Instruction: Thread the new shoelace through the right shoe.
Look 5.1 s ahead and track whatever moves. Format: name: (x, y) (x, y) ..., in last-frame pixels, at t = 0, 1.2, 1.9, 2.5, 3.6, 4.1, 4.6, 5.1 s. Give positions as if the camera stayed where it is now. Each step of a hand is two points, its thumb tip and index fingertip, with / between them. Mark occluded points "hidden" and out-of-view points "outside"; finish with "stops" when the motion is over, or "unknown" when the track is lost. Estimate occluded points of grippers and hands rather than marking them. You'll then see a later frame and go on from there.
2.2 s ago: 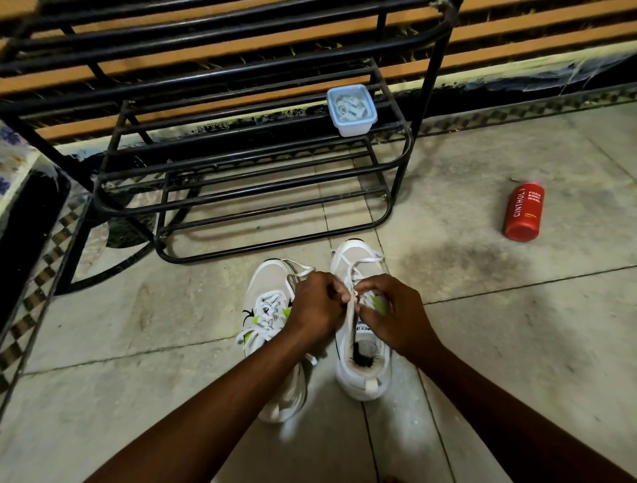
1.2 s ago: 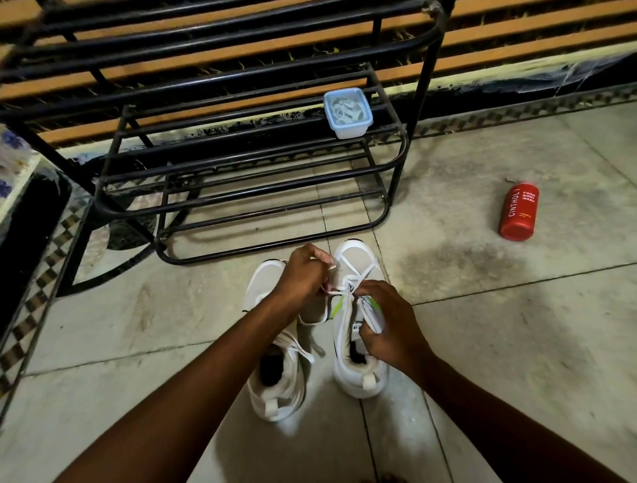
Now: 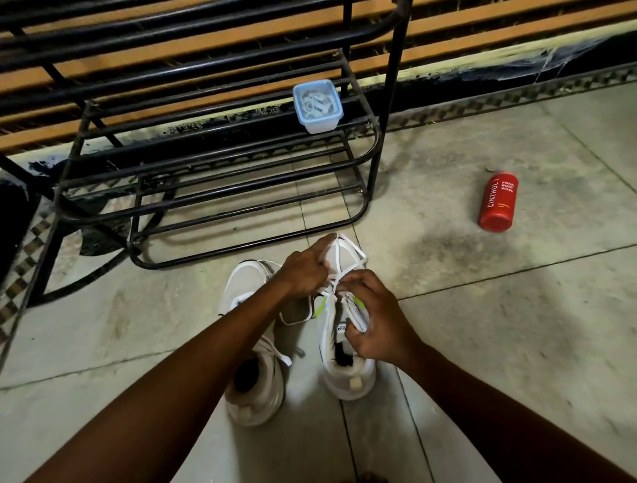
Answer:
white sneaker with green accents: (345, 319) (339, 322) (339, 322) (339, 323) (324, 335) stops
white shoelace: (333, 276) (320, 289) (324, 288) (326, 290) (291, 279) (225, 280) (248, 258) (284, 238)
left hand: (325, 263)/(335, 233) (316, 291)/(311, 290) (311, 284)/(296, 296) (318, 297)/(308, 298) (199, 285)/(202, 290) (197, 258)/(202, 258) (196, 283)/(197, 282) (220, 298)/(218, 305)
right hand: (349, 323)/(338, 288) (350, 326)/(350, 289) (347, 327)/(351, 285) (344, 325)/(348, 285) (330, 238)/(337, 247) (233, 289)/(226, 278) (262, 251)/(265, 278) (299, 228)/(306, 231)

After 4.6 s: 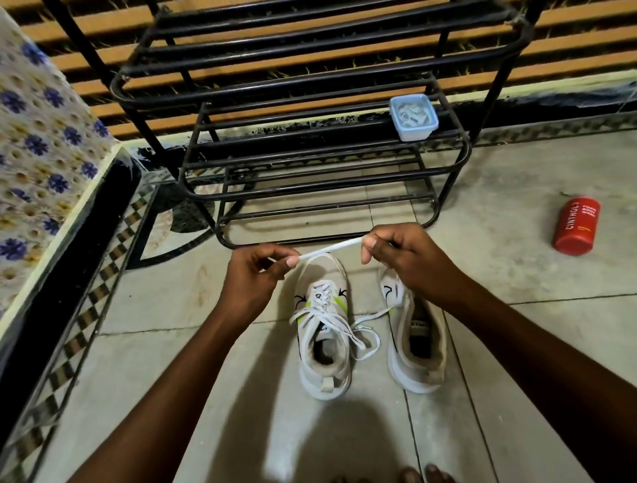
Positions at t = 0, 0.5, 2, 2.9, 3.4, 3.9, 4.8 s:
white sneaker with green accents: (413, 321) (413, 321) (437, 314) stops
white shoelace: (348, 243) (374, 232) (409, 278) stops
left hand: (295, 260)/(299, 259) (305, 279)/(305, 284) (415, 290)/(405, 289) (415, 286)/(414, 289) (416, 289)/(409, 296) (415, 291)/(410, 299) (419, 291)/(419, 289)
right hand: (366, 237)/(365, 262) (392, 223)/(397, 227) (432, 300)/(432, 289) (433, 299)/(435, 290) (431, 297)/(435, 290) (433, 306)/(435, 290) (441, 294)/(433, 289)

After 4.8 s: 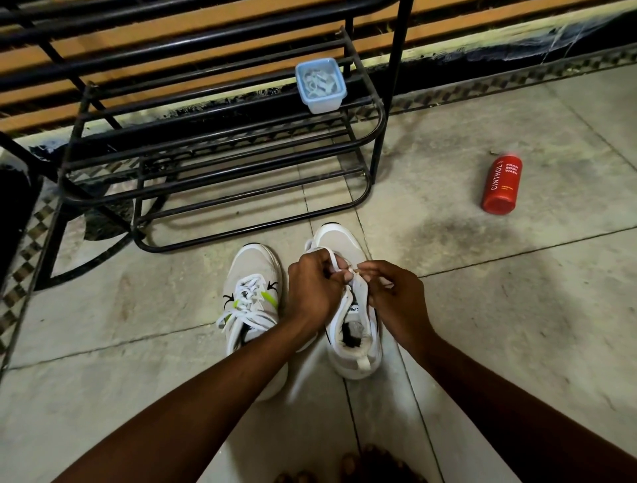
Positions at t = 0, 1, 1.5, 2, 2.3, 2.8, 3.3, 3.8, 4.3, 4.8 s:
white shoelace: (338, 265) (344, 268) (351, 271) (358, 273) (366, 278) (371, 256) (356, 274) (360, 271) (344, 229) (345, 246)
left hand: (348, 274)/(346, 272) (335, 285)/(331, 269) (341, 282)/(339, 258) (340, 285)/(336, 260) (342, 286)/(337, 261) (338, 288)/(336, 261) (339, 289)/(336, 259) (333, 279)/(339, 256) (337, 229)/(342, 226) (316, 231)/(322, 231)
right hand: (369, 274)/(361, 270) (385, 257)/(388, 259) (370, 258)/(368, 255) (402, 266)/(391, 269) (394, 245)/(395, 257) (398, 220)/(383, 239) (376, 271)/(375, 276) (374, 258)/(372, 255) (388, 236)/(387, 241) (409, 285)/(411, 295)

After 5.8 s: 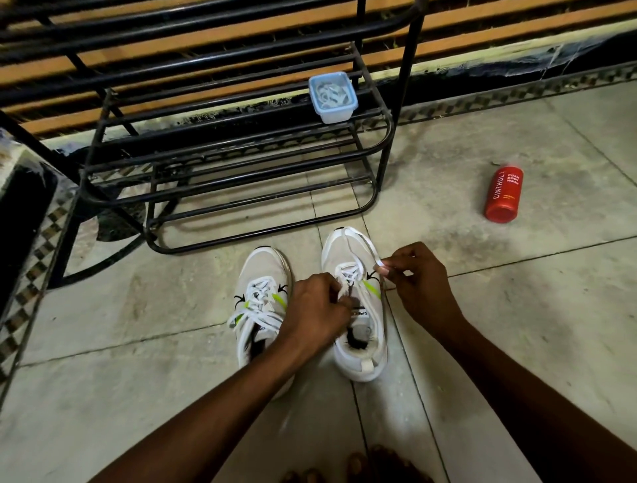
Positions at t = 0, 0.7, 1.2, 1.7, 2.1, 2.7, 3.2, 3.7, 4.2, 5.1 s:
white shoelace: (356, 254) (352, 261) (350, 263) (349, 263) (350, 263) (348, 275) (337, 283) (338, 279) stops
left hand: (349, 295)/(341, 300) (330, 303)/(333, 296) (334, 303)/(336, 299) (337, 301)/(335, 299) (329, 290)/(337, 294) (315, 285)/(323, 281) (316, 275)/(319, 271) (330, 261)/(332, 263) (313, 275)/(308, 289) (328, 289)/(324, 288)
right hand: (382, 268)/(378, 263) (360, 281)/(364, 278) (350, 284)/(360, 279) (348, 284)/(357, 282) (343, 288)/(359, 284) (349, 311)/(370, 280) (351, 308)/(376, 282) (356, 310)/(376, 282) (361, 313)/(375, 283) (354, 308)/(366, 280)

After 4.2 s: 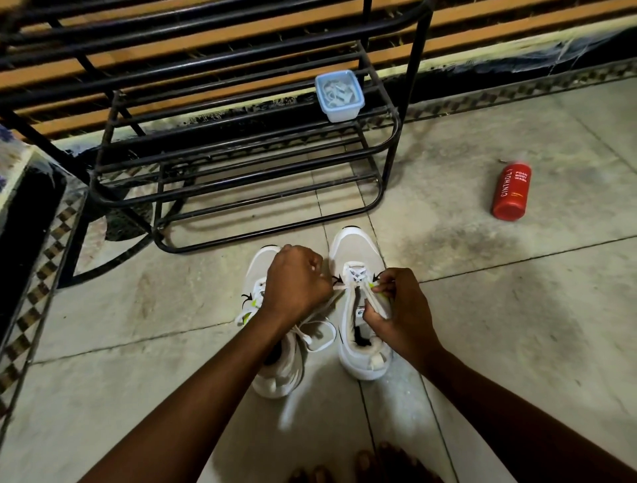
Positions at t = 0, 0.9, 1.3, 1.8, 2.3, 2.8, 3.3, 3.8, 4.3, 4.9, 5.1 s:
white sneaker with green accents: (359, 304) (358, 304) (360, 305) (360, 305) (360, 305) (361, 305) (364, 304) (363, 304) (364, 305) (371, 305) (372, 305)
white shoelace: (348, 280) (349, 279) (343, 256) (344, 236) (337, 243) (350, 267) (363, 268) (359, 268) (366, 270) (373, 271) (374, 271)
left hand: (320, 274)/(315, 288) (335, 288)/(331, 286) (331, 243)/(336, 241) (257, 244)/(263, 241) (255, 259)/(261, 259) (335, 278)/(329, 272) (350, 285)/(353, 279) (352, 286)/(356, 281) (361, 286)/(361, 292) (364, 287)/(374, 291) (362, 289)/(372, 289)
right hand: (367, 311)/(381, 281) (360, 306)/(373, 279) (347, 265)/(344, 249) (379, 236)/(379, 241) (376, 240)/(378, 230) (369, 283)/(383, 270) (378, 296)/(373, 284) (377, 293)/(374, 280) (376, 289)/(374, 280) (376, 289)/(375, 286) (384, 282)/(375, 289)

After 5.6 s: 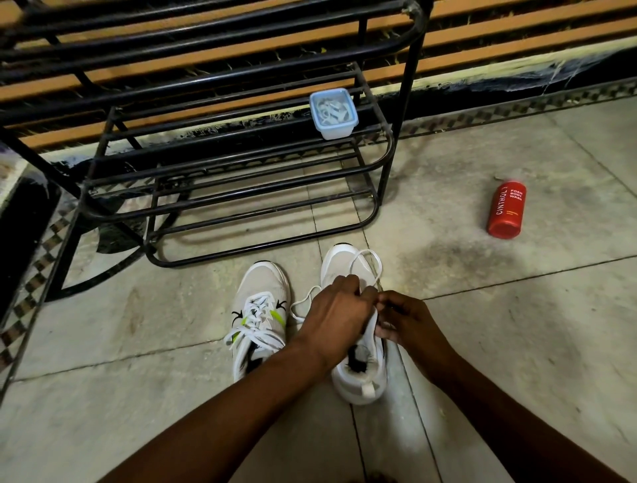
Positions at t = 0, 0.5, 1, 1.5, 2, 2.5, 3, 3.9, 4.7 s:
white shoelace: (365, 273) (369, 278) (359, 288) (360, 287) (368, 275) (364, 281) (358, 293) (360, 292) (366, 295)
left hand: (360, 313)/(366, 299) (349, 318)/(363, 301) (353, 301)/(361, 296) (337, 309)/(360, 297) (350, 306)/(364, 283) (346, 309)/(358, 290) (345, 301)/(356, 297) (349, 306)/(356, 291) (359, 313)/(343, 292)
right hand: (377, 305)/(365, 305) (377, 310)/(366, 303) (373, 309)/(362, 301) (371, 308)/(365, 301) (371, 309)/(360, 306) (369, 309)/(365, 310) (365, 316)/(363, 306) (374, 306)/(366, 311) (406, 288)/(406, 289)

